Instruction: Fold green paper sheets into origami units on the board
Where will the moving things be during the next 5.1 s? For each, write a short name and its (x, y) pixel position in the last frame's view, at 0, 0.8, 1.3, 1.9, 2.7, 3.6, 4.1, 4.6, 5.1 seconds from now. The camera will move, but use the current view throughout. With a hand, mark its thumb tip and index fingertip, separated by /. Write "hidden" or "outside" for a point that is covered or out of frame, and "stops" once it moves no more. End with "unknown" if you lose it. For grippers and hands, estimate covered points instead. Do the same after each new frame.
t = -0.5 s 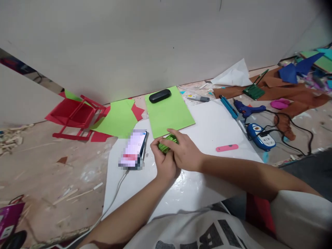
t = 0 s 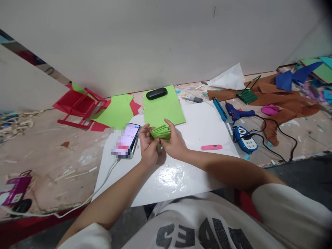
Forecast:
stack of folded green origami units: (161, 132) (169, 144) (165, 138) (201, 112) (197, 113) (195, 115) (201, 114) (208, 107) (208, 107)
blue and black utility knife: (220, 109) (220, 109) (220, 109) (214, 102) (197, 111) (197, 110) (200, 103) (204, 107) (204, 107)
left hand: (160, 137)/(149, 127) (162, 137)/(158, 145) (166, 133)/(162, 136) (196, 108)/(194, 113) (189, 108)/(192, 108) (184, 120)/(190, 110) (192, 118)/(197, 108) (157, 125)/(156, 116) (156, 127)/(155, 128)
right hand: (160, 139)/(161, 122) (160, 137)/(163, 132) (160, 123)/(169, 128) (216, 108)/(217, 101) (197, 107)/(197, 107) (195, 109)/(198, 107) (199, 108)/(200, 104) (178, 115)/(178, 113) (175, 121)/(176, 119)

